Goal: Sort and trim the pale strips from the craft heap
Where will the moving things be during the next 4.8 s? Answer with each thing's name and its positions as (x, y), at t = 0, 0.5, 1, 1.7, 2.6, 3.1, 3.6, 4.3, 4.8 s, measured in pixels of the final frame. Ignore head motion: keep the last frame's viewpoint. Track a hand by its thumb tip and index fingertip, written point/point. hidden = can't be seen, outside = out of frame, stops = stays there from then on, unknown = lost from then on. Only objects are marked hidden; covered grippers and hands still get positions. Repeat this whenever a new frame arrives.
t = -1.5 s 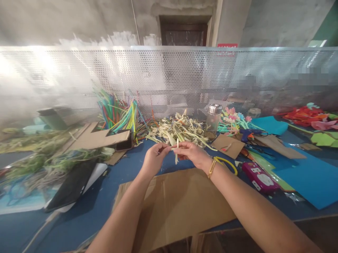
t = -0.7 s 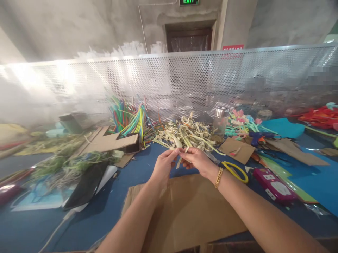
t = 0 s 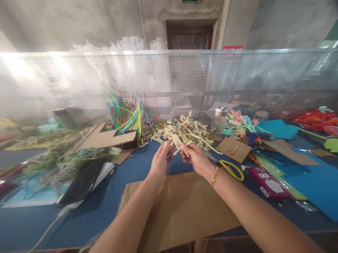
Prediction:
left hand: (171, 144)/(174, 143) (176, 147)/(178, 144) (181, 156)/(180, 160) (181, 151)/(178, 146) (173, 146)/(171, 148) (176, 148)/(174, 143) (182, 154)/(180, 150) (184, 157)/(183, 159) (180, 157)/(177, 158)
right hand: (182, 146)/(181, 148) (179, 150)/(181, 147) (180, 152)/(180, 155) (181, 152)/(183, 157) (180, 148)/(178, 156) (175, 155)/(178, 162) (187, 147)/(182, 153) (179, 153)/(179, 151) (178, 154)/(179, 152)

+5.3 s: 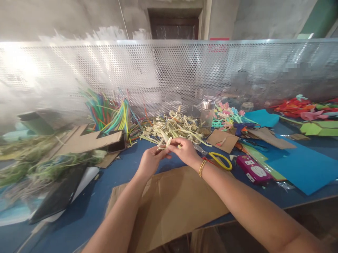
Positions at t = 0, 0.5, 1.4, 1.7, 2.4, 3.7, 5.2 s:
left hand: (173, 150)/(172, 149) (172, 150)/(170, 157) (175, 150)/(173, 152) (174, 149)/(172, 151) (175, 150)/(176, 153) (174, 149)/(173, 152) (171, 149)/(171, 153)
right hand: (169, 146)/(168, 146) (167, 147)/(171, 152) (170, 142)/(173, 144) (172, 140)/(174, 142) (170, 144)/(174, 149) (170, 147)/(171, 149) (168, 146)/(171, 147)

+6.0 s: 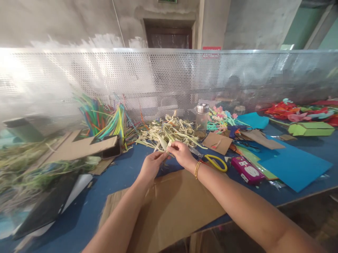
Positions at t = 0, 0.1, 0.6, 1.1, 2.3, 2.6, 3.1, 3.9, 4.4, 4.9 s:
broad pointed corn husk: hidden hidden hidden hidden (168, 144) (168, 144) (173, 139) (179, 131) (177, 132) (157, 142)
left hand: (170, 153)/(170, 157) (171, 153)/(169, 158) (169, 153)/(169, 156) (172, 156)/(170, 165) (187, 169)/(180, 175) (187, 174)/(183, 177) (184, 176)/(186, 176) (186, 176)/(185, 176) (173, 149)/(172, 159) (157, 146)/(156, 151)
right hand: (168, 148)/(170, 152) (167, 149)/(169, 152) (165, 148)/(166, 151) (167, 146)/(171, 150) (175, 138)/(177, 137) (166, 140)/(169, 142) (167, 144)/(175, 141) (178, 124)/(180, 131) (177, 132)/(173, 135) (162, 146)/(162, 145)

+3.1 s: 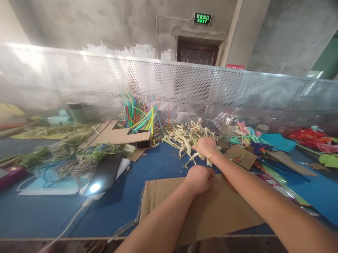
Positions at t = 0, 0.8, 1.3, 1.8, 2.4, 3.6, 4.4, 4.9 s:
broad pointed corn husk: (202, 143) (209, 137) (206, 137) (190, 143) (186, 145) (186, 137) (168, 137) (171, 138)
left hand: (212, 179)/(212, 180) (214, 179)/(212, 180) (206, 152)/(202, 161) (191, 146)/(188, 150) (189, 147)/(184, 149) (185, 145)/(181, 150) (175, 146)/(173, 149) (173, 140)/(173, 150)
right hand: (194, 147)/(200, 146) (209, 131)/(210, 137) (207, 137)/(203, 139) (194, 147)/(193, 146) (191, 148)/(191, 149) (190, 149)/(195, 157) (218, 140)/(215, 142) (222, 118)/(224, 118)

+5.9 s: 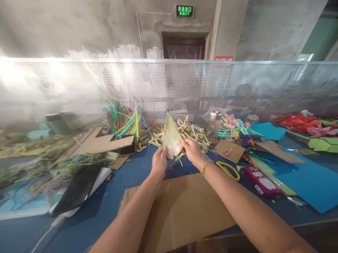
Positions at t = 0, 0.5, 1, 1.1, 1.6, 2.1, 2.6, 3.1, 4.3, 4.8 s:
broad pointed corn husk: (172, 137) (173, 138) (197, 120) (193, 126) (198, 132) (198, 132) (198, 132) (198, 132) (198, 132) hidden
left hand: (169, 145)/(170, 150) (166, 152)/(168, 157) (180, 155)/(182, 162) (188, 163)/(190, 168) (198, 178)/(200, 179) stops
right hand: (181, 140)/(180, 146) (183, 141)/(182, 144) (202, 124)/(203, 123) (195, 123)/(197, 118) (167, 146)/(162, 141) (185, 129)/(185, 127) (165, 140)/(160, 139) (183, 130)/(182, 129) (160, 140)/(160, 134) (171, 140)/(171, 138)

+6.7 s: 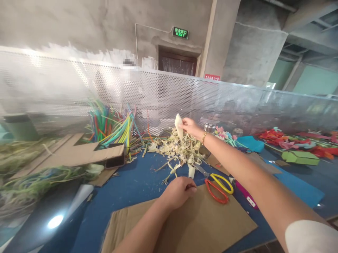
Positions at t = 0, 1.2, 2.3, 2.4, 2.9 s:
slender pale corn husk: (179, 126) (181, 156) (152, 156) (148, 157) (148, 159)
red and yellow handled scissors: (213, 182) (213, 182) (222, 170) (221, 164) (199, 156)
left hand: (195, 192)/(197, 194) (182, 167)/(172, 173) (159, 157)/(156, 157) (155, 156)/(154, 158) (157, 159)/(153, 157)
right hand: (178, 127)/(180, 126) (183, 148)/(185, 151) (227, 172)/(220, 164) (228, 166)/(221, 162) (204, 159)/(199, 156)

